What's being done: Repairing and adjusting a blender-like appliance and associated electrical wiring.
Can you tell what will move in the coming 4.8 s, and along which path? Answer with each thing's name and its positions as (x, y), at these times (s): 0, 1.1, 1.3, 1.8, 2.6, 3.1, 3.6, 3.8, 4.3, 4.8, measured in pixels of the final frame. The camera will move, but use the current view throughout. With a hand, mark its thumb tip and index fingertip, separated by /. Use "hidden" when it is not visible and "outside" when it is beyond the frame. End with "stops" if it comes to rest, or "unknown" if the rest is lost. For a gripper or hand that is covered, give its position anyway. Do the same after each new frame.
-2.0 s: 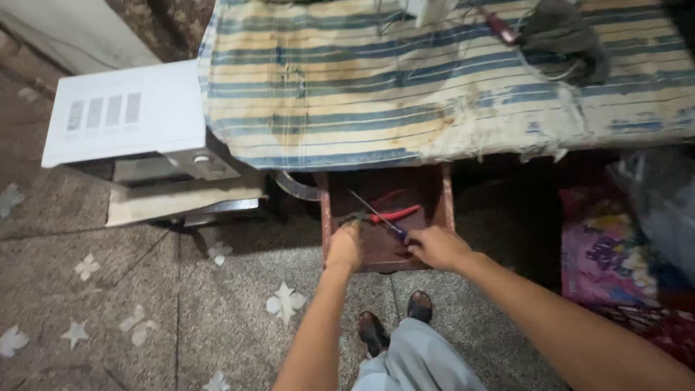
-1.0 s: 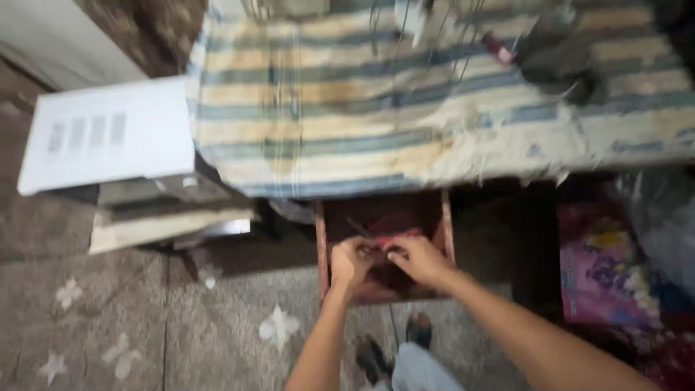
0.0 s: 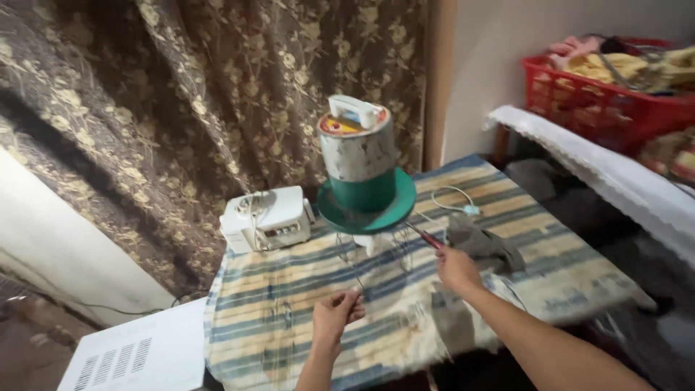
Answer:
red-handled screwdriver: (428, 238) (446, 268) (468, 261) (373, 242) (344, 246) (343, 242) (331, 249) (334, 260) (344, 264) (350, 267)
small metal screw: (358, 283) hidden hidden hidden hidden hidden (291, 198) (293, 200) (301, 205) (296, 208)
left hand: (354, 289)/(360, 294) (306, 223)/(311, 222) (301, 212)/(299, 206) (294, 205)/(302, 200) (286, 201)/(293, 203) (287, 204)/(291, 206) (286, 205)/(290, 200) (286, 202)/(291, 196) (291, 205)/(300, 201) (287, 208)/(298, 205)
right hand: (442, 259)/(440, 254) (439, 268)/(442, 288) (452, 266)/(462, 284) (337, 262)/(347, 270) (291, 265)/(304, 273) (289, 259)/(305, 273) (274, 269)/(292, 270) (278, 279)/(297, 282) (290, 282)/(304, 288) (303, 286)/(305, 295)

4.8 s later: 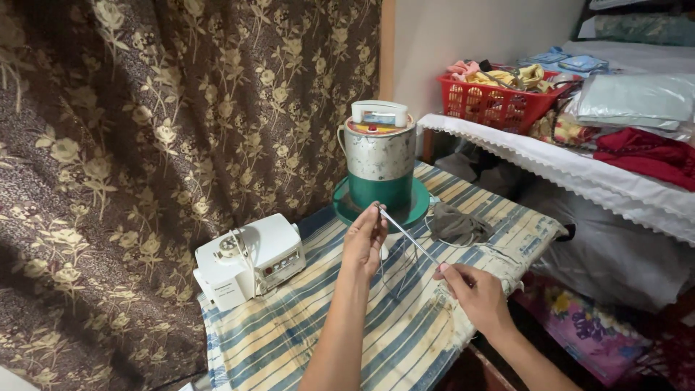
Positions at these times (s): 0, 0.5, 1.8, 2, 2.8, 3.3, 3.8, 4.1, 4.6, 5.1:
red-handled screwdriver: (428, 254) (426, 251) (423, 241) (427, 242) (432, 243) (431, 243) (428, 241) (422, 240) (416, 241) (416, 243)
small metal screw: (380, 207) (386, 199) (390, 186) (391, 185) (395, 184) (393, 183) (395, 184) (388, 185) stops
left hand: (373, 210)/(378, 205) (379, 199)/(382, 196) (383, 186)/(390, 186) (385, 185)/(392, 185) (387, 187)/(395, 186) (388, 187)/(396, 187) (390, 186)/(396, 186) (384, 188)/(388, 187) stops
right hand: (444, 269)/(437, 280) (443, 264)/(431, 278) (430, 256)/(433, 263) (437, 255)/(429, 265) (443, 258)/(433, 265) (442, 259)/(433, 265) (437, 257)/(432, 266) (429, 255)/(423, 264) (420, 260)/(420, 268) (425, 250)/(413, 263)

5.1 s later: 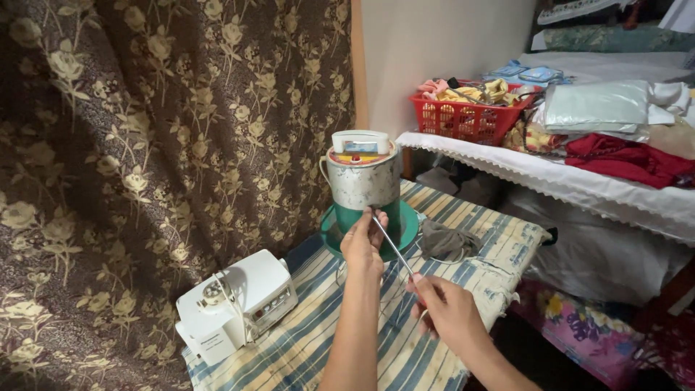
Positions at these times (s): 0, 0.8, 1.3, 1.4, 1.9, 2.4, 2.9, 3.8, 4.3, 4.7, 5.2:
red-handled screwdriver: (408, 270) (405, 273) (403, 270) (404, 268) (402, 272) (407, 274) (407, 274) (398, 278) (401, 281) (396, 271) (389, 273)
left hand: (366, 211)/(372, 213) (365, 214)/(371, 213) (366, 216)/(380, 215) (371, 217)/(382, 218) (372, 215)/(382, 218) (377, 219)/(386, 222) (383, 230)/(391, 233) (379, 218)/(380, 212) (377, 216)/(373, 215) stops
right hand: (419, 278)/(407, 291) (420, 277)/(400, 295) (416, 270)/(398, 283) (421, 270)/(399, 280) (409, 289)/(400, 303) (412, 294)/(420, 304) (410, 295)/(430, 300) (400, 308)/(416, 286) (405, 303)/(409, 299) (417, 291)/(383, 320) (405, 291)/(397, 318)

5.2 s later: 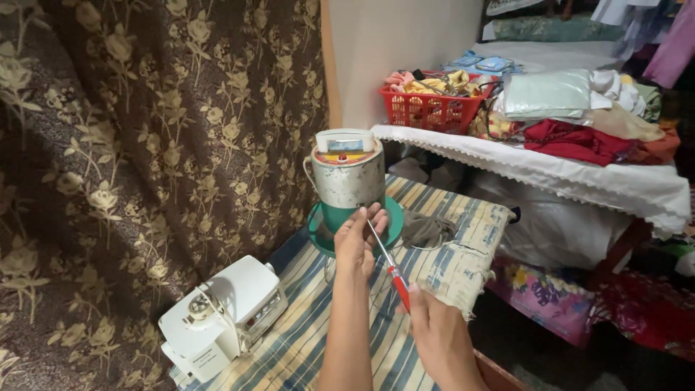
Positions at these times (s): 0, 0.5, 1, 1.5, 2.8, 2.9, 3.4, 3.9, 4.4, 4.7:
red-handled screwdriver: (392, 268) (399, 266) (401, 268) (402, 262) (402, 260) (397, 262) (404, 259) (404, 262) stops
left hand: (365, 209)/(369, 209) (364, 209)/(368, 207) (362, 206)/(366, 207) (363, 208)/(368, 208) (370, 214)/(380, 220) (372, 217)/(383, 219) (364, 216)/(369, 213) (370, 212)/(371, 208) stops
right hand: (411, 284)/(403, 311) (418, 289)/(422, 299) (410, 298)/(424, 284) (422, 288)/(430, 299) (415, 285)/(430, 291) (415, 287)/(425, 296) (428, 271)/(418, 283) (408, 288)/(416, 260) (408, 291)/(416, 259) (410, 288)/(419, 265)

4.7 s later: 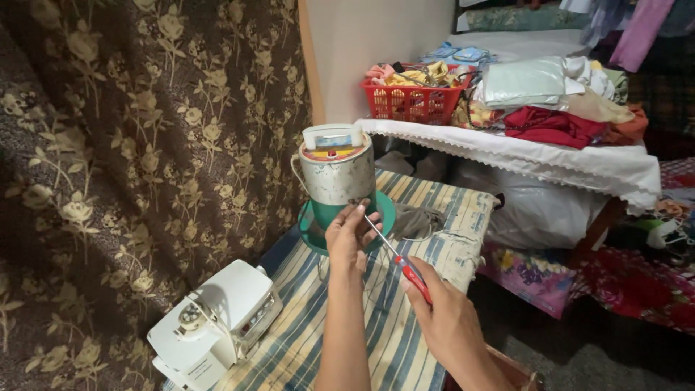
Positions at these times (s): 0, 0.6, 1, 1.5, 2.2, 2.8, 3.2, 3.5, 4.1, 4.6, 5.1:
red-handled screwdriver: (397, 258) (389, 259) (394, 257) (397, 254) (390, 252) (388, 249) (390, 246) (396, 244) (419, 258) (477, 284) (502, 354)
green and silver electric churner: (342, 200) (342, 200) (342, 200) (342, 200) (342, 200) (342, 199) (342, 198) (343, 199) (343, 201) (317, 218) (317, 218)
left hand: (360, 208)/(361, 201) (357, 205)/(360, 204) (354, 206)/(357, 203) (356, 209)/(361, 206) (337, 208)/(300, 191) (358, 210)/(296, 173) (357, 210)/(296, 174) (358, 211)/(298, 174) (365, 214)/(303, 179) (396, 272)/(375, 260) outside/(481, 387)
right hand: (406, 282)/(413, 258) (394, 281)/(404, 268) (403, 285)/(415, 273) (405, 280)/(417, 269) (394, 277)/(400, 245) (390, 271)/(396, 241) (391, 262)/(398, 243) (400, 255)/(405, 243) (426, 271)/(426, 261) (497, 297)/(485, 307) (499, 374)/(502, 368)

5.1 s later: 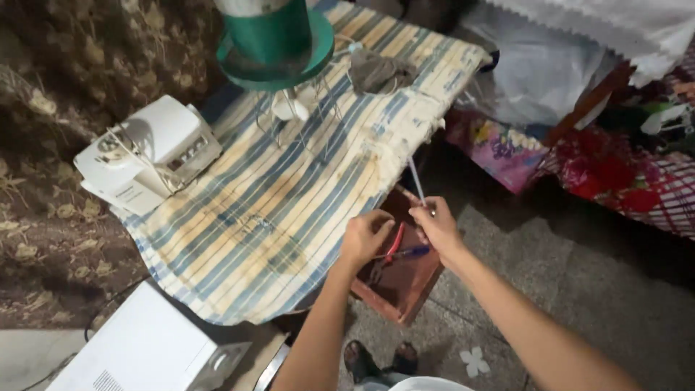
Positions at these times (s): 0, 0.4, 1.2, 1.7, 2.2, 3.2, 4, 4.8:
red-handled screwdriver: (421, 194) (425, 210) (430, 209) (405, 192) (370, 29) outside outside outside
green and silver electric churner: (274, 46) (274, 46) (274, 46) (274, 46) (274, 46) (271, 26) (278, 24) (274, 19)
left hand: (392, 225)/(390, 220) (402, 252)/(396, 249) (416, 238)/(412, 241) (372, 160)/(368, 161) (250, 48)/(245, 49) (213, 31)/(220, 37) (208, 44)/(209, 46) (250, 54)/(249, 58)
right hand: (413, 210)/(419, 206) (422, 225)/(422, 229) (437, 222)/(437, 222) (416, 203)/(416, 198) (357, 51)/(359, 50) outside outside outside

